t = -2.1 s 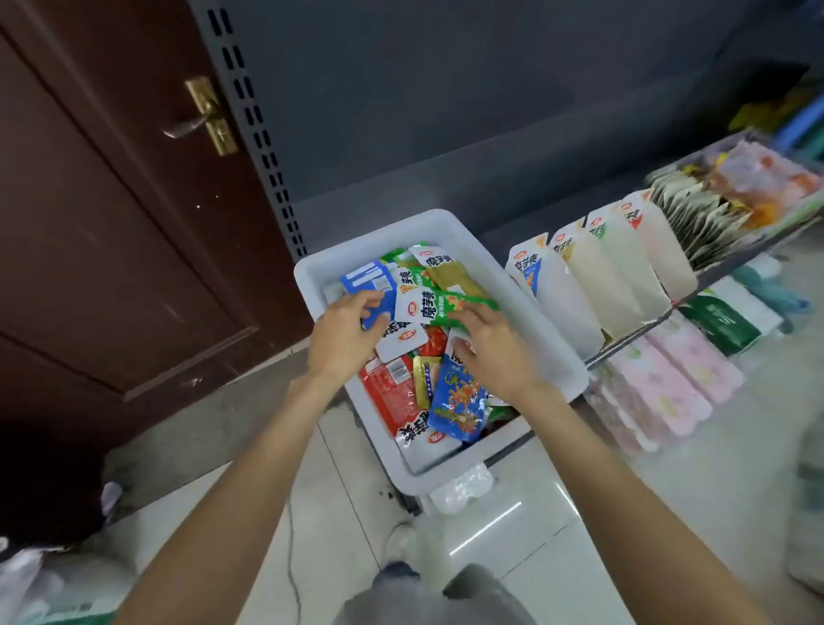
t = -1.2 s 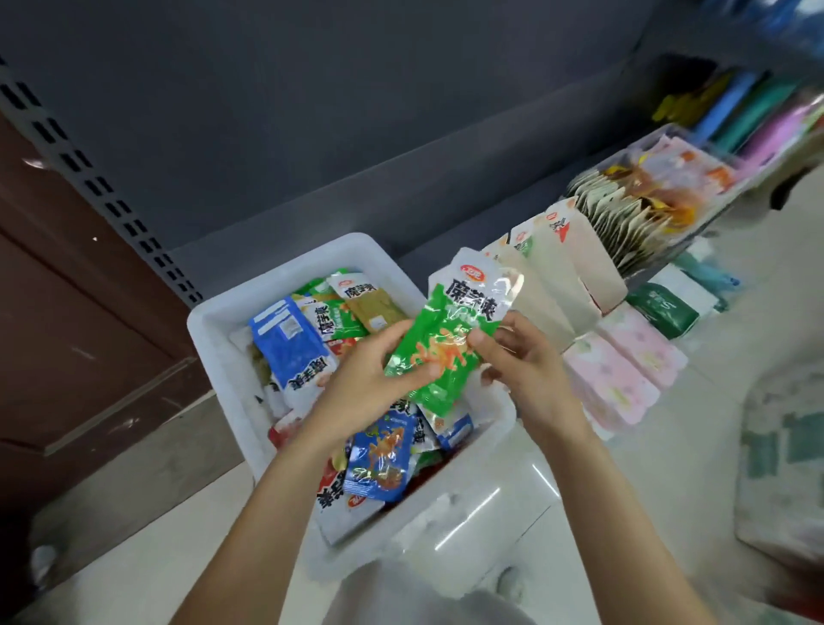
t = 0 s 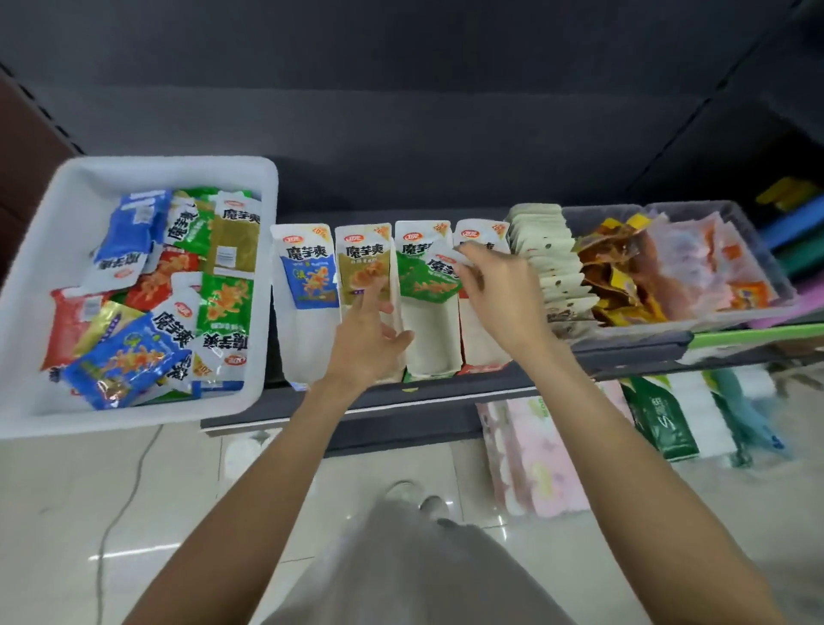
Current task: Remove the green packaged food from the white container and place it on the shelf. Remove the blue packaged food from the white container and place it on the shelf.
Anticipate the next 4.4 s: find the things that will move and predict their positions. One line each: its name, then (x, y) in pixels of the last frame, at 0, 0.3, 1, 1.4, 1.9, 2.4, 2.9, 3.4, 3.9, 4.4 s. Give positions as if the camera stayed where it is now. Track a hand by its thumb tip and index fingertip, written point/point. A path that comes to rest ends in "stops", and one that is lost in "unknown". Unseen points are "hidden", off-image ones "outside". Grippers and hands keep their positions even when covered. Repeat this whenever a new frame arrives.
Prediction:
green snack packet: (225, 316) (225, 316) (225, 316) (225, 316) (193, 316) (197, 259) (468, 259) (430, 294) (411, 273) (411, 273)
left hand: (413, 328)/(388, 276) (409, 332)/(393, 282) (342, 310)/(344, 297) (157, 344)/(133, 322) (180, 331)/(167, 327) (185, 287)/(181, 259) (401, 305)/(378, 263) (413, 336)/(395, 280) (301, 291)/(298, 274) (174, 346)/(155, 309)
right hand: (462, 264)/(459, 258) (439, 254)/(431, 246) (429, 277)/(418, 269) (229, 325)/(209, 312) (189, 325)/(182, 301) (210, 236)/(242, 188) (503, 235)/(504, 231) (425, 258)/(417, 246) (387, 251)/(373, 239) (172, 306)/(216, 284)

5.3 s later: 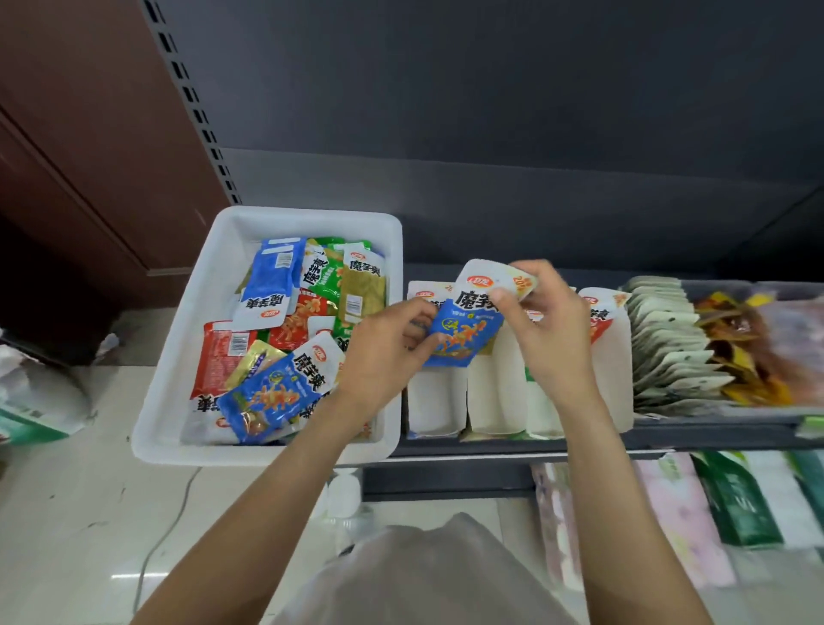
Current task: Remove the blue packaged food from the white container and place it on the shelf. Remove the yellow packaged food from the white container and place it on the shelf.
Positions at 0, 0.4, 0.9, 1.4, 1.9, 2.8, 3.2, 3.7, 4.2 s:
blue snack packet: (474, 316) (442, 321) (428, 325) (428, 325) (428, 325) hidden hidden hidden hidden
blue snack packet: (279, 390) (279, 390) (279, 390) (293, 375) (292, 348) (441, 318) (429, 328) stops
yellow snack packet: (255, 363) (255, 363) (255, 363) (255, 363) (255, 363) (255, 363) (255, 363) (255, 363) (285, 382)
left hand: (442, 336)/(438, 319) (416, 329)/(409, 327) (413, 304)/(409, 290) (312, 393)/(289, 342) (292, 363)/(274, 336) (402, 345)/(397, 307) (398, 345)/(399, 313) (284, 353)/(285, 325) (272, 385)/(272, 333)
right hand: (494, 285)/(501, 275) (459, 286)/(459, 284) (449, 305)/(452, 292) (331, 364)/(328, 336) (332, 318)/(327, 320) (462, 279)/(463, 275) (448, 310)/(448, 305) (412, 327)/(402, 320) (293, 405)/(311, 357)

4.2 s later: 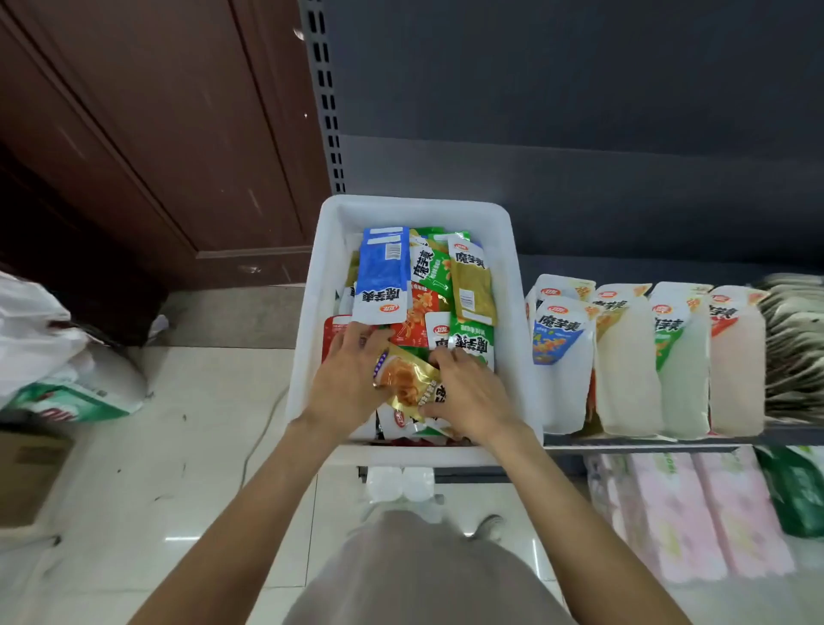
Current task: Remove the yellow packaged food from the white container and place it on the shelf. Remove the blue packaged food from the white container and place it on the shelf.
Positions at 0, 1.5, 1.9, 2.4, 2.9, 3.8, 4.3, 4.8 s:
yellow snack packet: (412, 380) (633, 326) (622, 325) stops
blue snack packet: (382, 277) (382, 277) (382, 277) (387, 274) (406, 255) (634, 335) (561, 335) (558, 336)
left hand: (395, 382)/(392, 329) (554, 309)/(565, 298) (558, 292)/(560, 277) (393, 338)/(376, 290) (361, 271)/(329, 234) (532, 333)/(525, 289) (536, 327)/(534, 284) (517, 327)/(517, 293)
right hand: (418, 403)/(430, 354) (629, 309)/(628, 301) (639, 288)/(644, 273) (429, 300)/(402, 268) (446, 232)/(436, 246) (671, 323)/(679, 304) (584, 296)/(581, 287) (589, 309)/(582, 295)

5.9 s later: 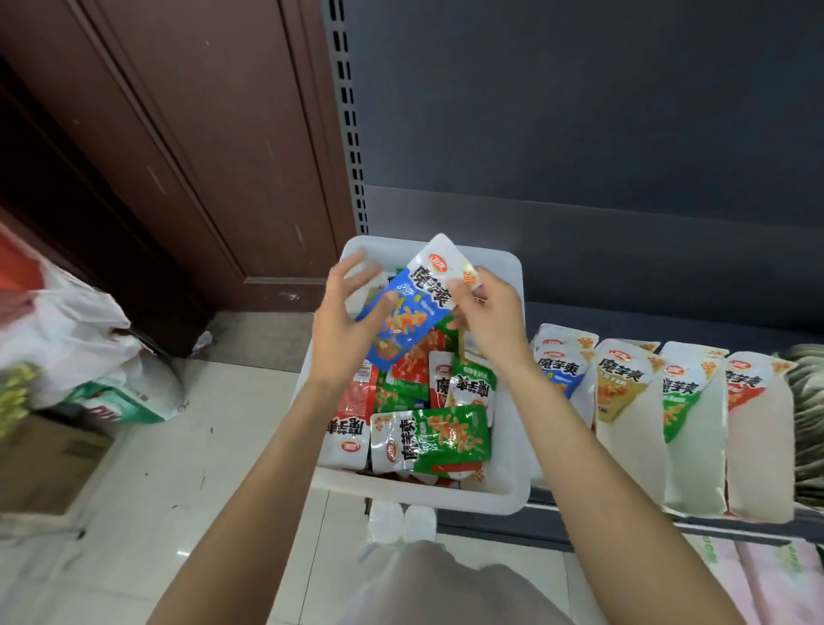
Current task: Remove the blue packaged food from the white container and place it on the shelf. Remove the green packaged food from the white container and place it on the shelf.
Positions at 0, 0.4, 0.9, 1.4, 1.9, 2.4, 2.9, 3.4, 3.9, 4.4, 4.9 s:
blue snack packet: (415, 302) (490, 345) (591, 390) (558, 384) stops
green snack packet: (430, 438) (430, 438) (430, 438) (430, 438) (422, 439) (480, 378) (728, 455) (683, 415) (699, 416) (694, 411) (694, 411)
green snack packet: (471, 385) (471, 385) (471, 385) (471, 385) (471, 385) (471, 385) (471, 385) (471, 385) (471, 385) (471, 385) (457, 401)
left hand: (392, 289)/(377, 259) (470, 354)/(473, 337) (553, 408)/(547, 388) (496, 380)/(492, 358) (426, 437)/(420, 392) (474, 391)/(473, 364) (652, 449)/(669, 419) (677, 445)/(660, 388) (676, 437)/(661, 381) (406, 413)/(401, 379) (449, 409)/(443, 377)
right hand: (454, 279)/(450, 288) (521, 336)/(528, 322) (629, 386)/(634, 366) (608, 369)/(602, 351) (446, 429)/(433, 390) (496, 390)/(498, 389) (765, 452)/(769, 448) (696, 419)/(689, 411) (737, 410)/(745, 383) (472, 410)/(464, 380) (482, 386)/(465, 362)

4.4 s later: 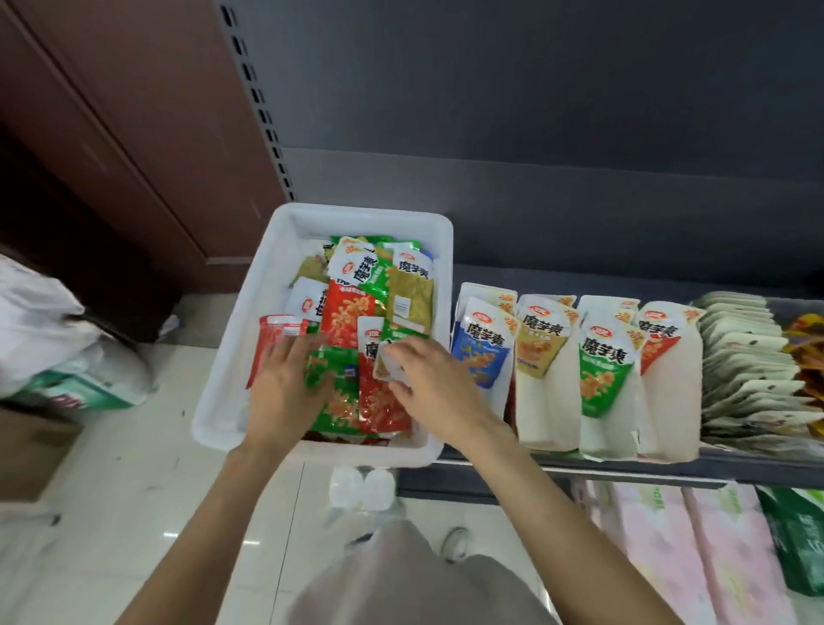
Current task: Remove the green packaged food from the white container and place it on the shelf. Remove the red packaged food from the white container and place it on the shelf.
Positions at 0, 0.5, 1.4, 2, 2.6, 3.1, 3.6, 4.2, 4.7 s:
green snack packet: (399, 348) (384, 364) (384, 316) (669, 389) (604, 379) (610, 363) stops
green snack packet: (360, 268) (360, 268) (360, 268) (360, 268) (360, 268) (360, 268) (360, 268) (351, 267) (400, 343)
left hand: (329, 377)/(323, 344) (375, 372)/(371, 342) (338, 319)/(337, 292) (585, 397)/(596, 374) (593, 412)/(578, 346) (517, 359)/(518, 344) (317, 365)/(305, 329) (336, 275)/(333, 269) (402, 332)/(401, 313)
right hand: (388, 370)/(382, 341) (407, 348)/(393, 326) (404, 285)/(416, 289) (718, 374)/(756, 366) (629, 361)/(635, 351) (589, 364)/(583, 345) (356, 324)/(352, 292) (333, 293)/(368, 246) (419, 327)/(428, 294)

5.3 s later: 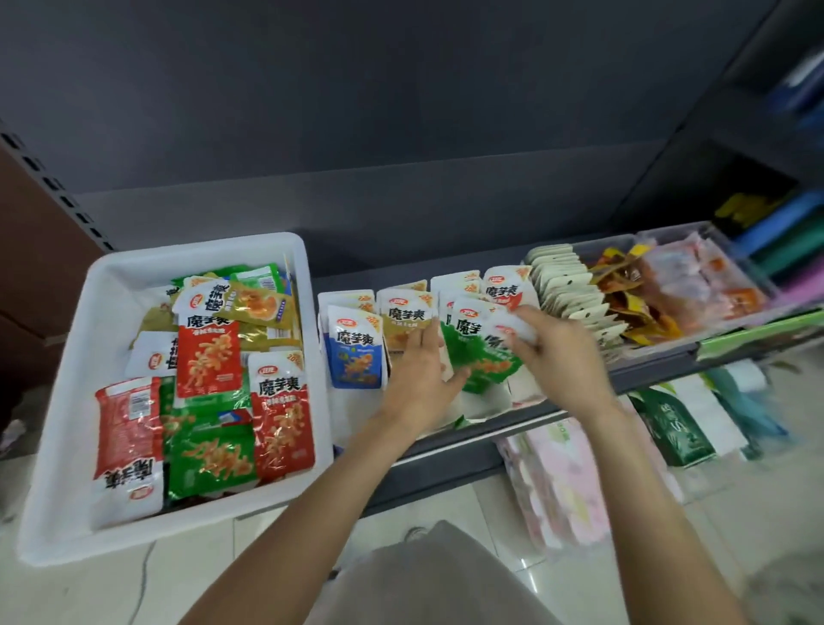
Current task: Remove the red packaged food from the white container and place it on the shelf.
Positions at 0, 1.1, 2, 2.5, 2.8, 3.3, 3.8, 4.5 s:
green snack packet: (487, 348) (470, 335) stops
red snack packet: (209, 348) (209, 348) (178, 377) (375, 361) (613, 311) (508, 315) (514, 306) (514, 306)
left hand: (470, 364)/(439, 312) (206, 361)/(203, 349) (135, 381)/(143, 376) (319, 365)/(324, 347) (478, 351)/(474, 330) (519, 372)/(511, 353) (404, 358)/(401, 352) (274, 413)/(258, 409)
right hand: (505, 337)/(503, 312) (290, 360)/(278, 352) (190, 343)/(213, 316) (396, 347)/(388, 342) (644, 301)/(643, 286) (517, 287)/(504, 273) (446, 325)/(434, 317) (263, 368)/(257, 349)

